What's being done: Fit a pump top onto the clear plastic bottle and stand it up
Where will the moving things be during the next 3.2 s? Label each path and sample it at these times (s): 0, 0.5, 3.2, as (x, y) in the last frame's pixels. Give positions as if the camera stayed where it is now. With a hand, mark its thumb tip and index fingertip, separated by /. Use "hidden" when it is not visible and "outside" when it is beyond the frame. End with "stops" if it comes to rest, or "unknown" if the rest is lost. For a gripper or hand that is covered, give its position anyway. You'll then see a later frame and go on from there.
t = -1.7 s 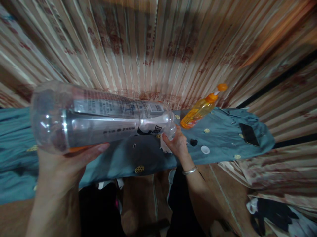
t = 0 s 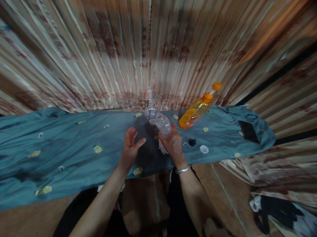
left hand: (144, 139)/(134, 128) (151, 148)/(142, 133) unknown
right hand: (160, 131)/(165, 124) (161, 132)/(168, 125) (195, 138)/(198, 130)

